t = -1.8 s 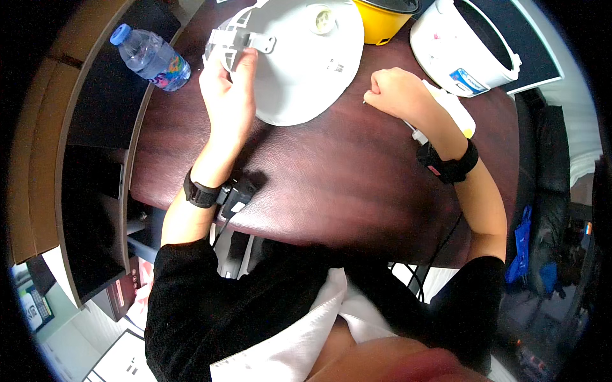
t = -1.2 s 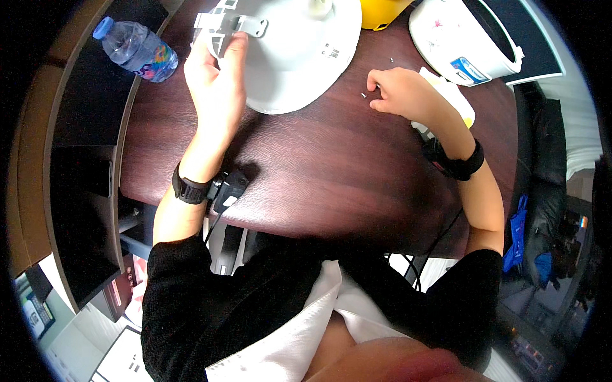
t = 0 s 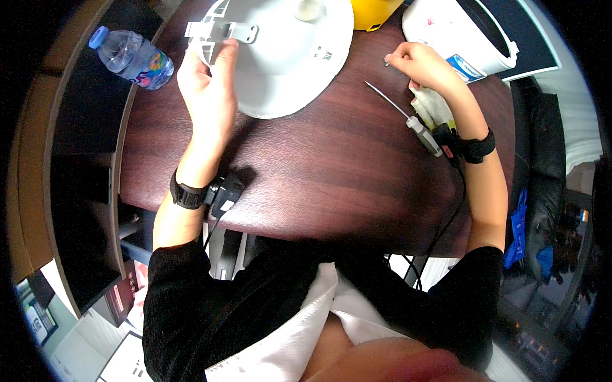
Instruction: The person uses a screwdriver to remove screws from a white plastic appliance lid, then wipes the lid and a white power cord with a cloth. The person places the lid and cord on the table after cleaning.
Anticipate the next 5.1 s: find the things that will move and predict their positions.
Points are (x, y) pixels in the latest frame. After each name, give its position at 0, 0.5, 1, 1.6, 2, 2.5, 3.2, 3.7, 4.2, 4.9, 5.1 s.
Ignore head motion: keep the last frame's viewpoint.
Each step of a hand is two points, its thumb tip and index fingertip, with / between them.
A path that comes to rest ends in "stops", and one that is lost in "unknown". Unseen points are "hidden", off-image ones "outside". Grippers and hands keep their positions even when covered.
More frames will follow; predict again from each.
white plastic appliance lid: (285, 50) (313, 46) (376, 71) (335, 104) (303, 69) (265, 43) (283, 56) (188, 33) (212, 11) (259, 29) (266, 30)
small round white valve cap: (308, 10) hidden hidden hidden hidden (340, 112) (485, 120) (481, 138) (474, 127) (482, 124) (482, 124)
left hand: (231, 41)/(232, 35) (223, 39)/(236, 25) (253, 50)/(305, 55) (287, 76)/(305, 73) (216, 43)/(244, 37) (176, 40)/(196, 19) (186, 40)/(208, 23) (126, 56)/(144, 32) (132, 55)/(155, 31) (182, 51)/(195, 30) (188, 48)/(203, 27)
right hand: (387, 56)/(398, 62) (392, 47)/(386, 54) (428, 15)/outside (349, 30)/(342, 23) (410, 88)/(413, 91) (343, 123)/(352, 93) (486, 119)/(491, 116) (483, 135)/(485, 135) (472, 125)/(477, 123) (422, 147)/(430, 130) (417, 141)/(426, 127)

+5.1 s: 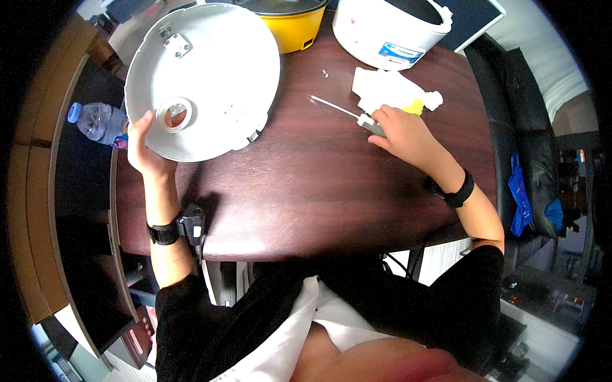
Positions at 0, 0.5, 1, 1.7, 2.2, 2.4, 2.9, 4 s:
white plastic appliance lid: (204, 81) (224, 90) (230, 87) (230, 89) (222, 93) (223, 94) (227, 96) (228, 96)
screwdriver with gray and white handle: (363, 120) (353, 114) (299, 112) (293, 125) (306, 106) (317, 92) (329, 70) (300, 131)
left hand: (144, 114)/(154, 91) (173, 111)/(185, 88) (189, 123)/(189, 83) (189, 142)/(192, 83) (188, 142)/(185, 82) (190, 145)/(189, 82) (194, 149)/(191, 84) (187, 122)/(185, 75)
right hand: (373, 138)/(378, 122) (372, 124)/(354, 131) (317, 118)/(302, 131) (313, 118)/(295, 148) (322, 100)/(316, 125) (331, 92)/(339, 112) (345, 77)/(356, 75) (318, 118)/(304, 155)

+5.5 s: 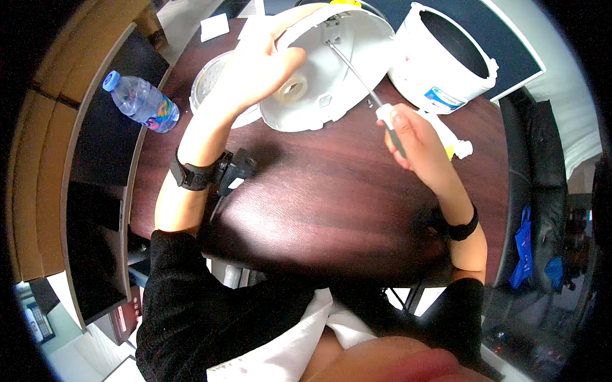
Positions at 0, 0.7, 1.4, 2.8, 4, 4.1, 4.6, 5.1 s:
screwdriver with gray and white handle: (383, 111) (395, 117) (401, 102) (388, 116) (362, 123) (363, 121) (393, 86) (410, 128)
left hand: (299, 50)/(321, 12) (304, 54)/(324, 13) (298, 53)/(313, 13) (315, 58)/(335, 26) (312, 57)/(334, 25) (313, 58)/(334, 26) (311, 62)/(336, 30) (312, 60)/(331, 27)
right hand: (394, 112)/(383, 128) (406, 114)/(397, 135) (395, 110)/(408, 122) (385, 121)/(390, 140) (363, 107)/(348, 135) (364, 105)/(349, 134) (386, 94)/(404, 104) (406, 95)/(399, 137)

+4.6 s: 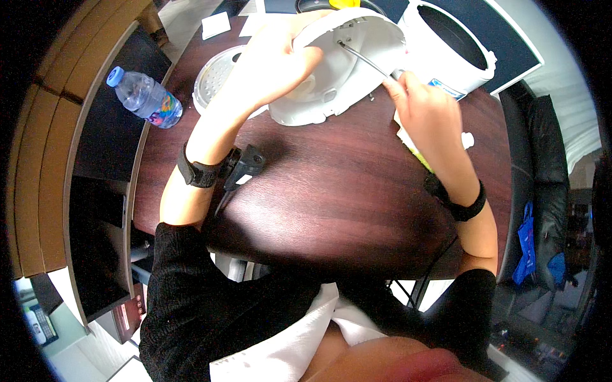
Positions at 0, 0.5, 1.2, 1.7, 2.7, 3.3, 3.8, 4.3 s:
screwdriver with gray and white handle: (392, 77) (410, 116) (373, 125) (368, 124) (384, 117) (367, 121) (395, 74) (373, 124)
right hand: (386, 85)/(403, 95) (405, 84)/(400, 126) (370, 96)/(369, 138) (365, 95)/(360, 136) (376, 87)/(376, 125) (358, 90)/(360, 127) (396, 85)/(408, 103) (367, 94)/(364, 132)

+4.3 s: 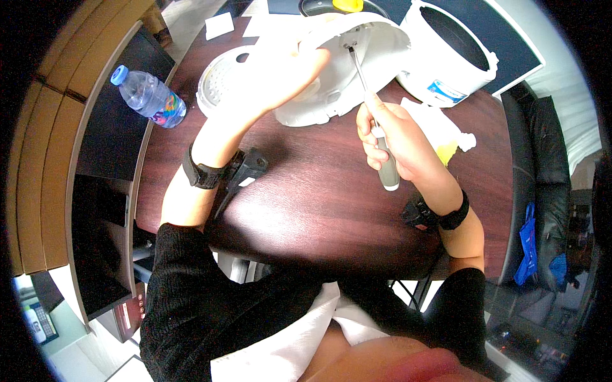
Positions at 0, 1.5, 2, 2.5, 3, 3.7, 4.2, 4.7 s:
white plastic appliance lid: (344, 69) (337, 67) (337, 68) (336, 71) (335, 67) (333, 68) (302, 66) (309, 71)
screwdriver with gray and white handle: (376, 124) (363, 87) (366, 77) (372, 57) (409, 100) (403, 106) (367, 121) (373, 112)
left hand: (325, 53)/(333, 28) (321, 53)/(333, 21) (325, 54)/(333, 25) (328, 54)/(339, 24) (310, 43)/(314, 18) (306, 41)/(309, 14) (274, 21)/(294, 4) (286, 27)/(306, 13)
right hand: (370, 94)/(367, 132) (352, 54)/(341, 64) (348, 46)/(343, 57) (343, 50)/(352, 54) (391, 76)/(396, 80) (388, 87)/(390, 93) (358, 110)/(341, 107) (363, 101)/(353, 95)

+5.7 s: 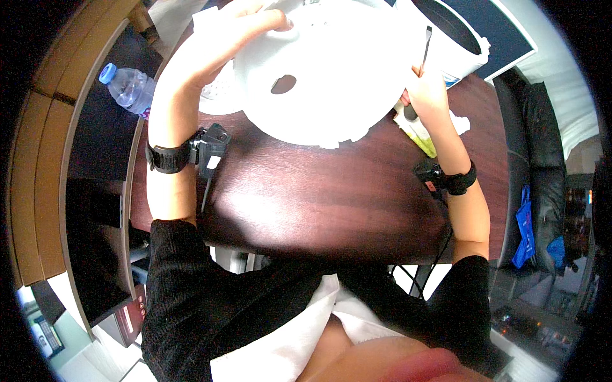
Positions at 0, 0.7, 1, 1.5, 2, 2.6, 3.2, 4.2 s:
white plastic appliance lid: (323, 71) (308, 67) (322, 71) (324, 74) (329, 79) (341, 89) (424, 122) (452, 131)
screwdriver with gray and white handle: (420, 76) (408, 74) (380, 119) (358, 119) (346, 138) (355, 148) (441, 193) (441, 183)
left hand: (286, 16)/(295, 16) (289, 19)/(306, 15) (298, 22)/(306, 17) (331, 37)/(316, 38) (339, 27)/(333, 21) (344, 49)/(332, 41) (437, 81)/(415, 75) (459, 105)/(450, 95)
right hand: (398, 64)/(399, 76) (396, 61)/(393, 54) (361, 108)/(356, 111) (344, 107)/(342, 132) (341, 123)/(337, 141) (349, 144)/(349, 156) (431, 194)/(424, 172) (436, 188)/(428, 163)

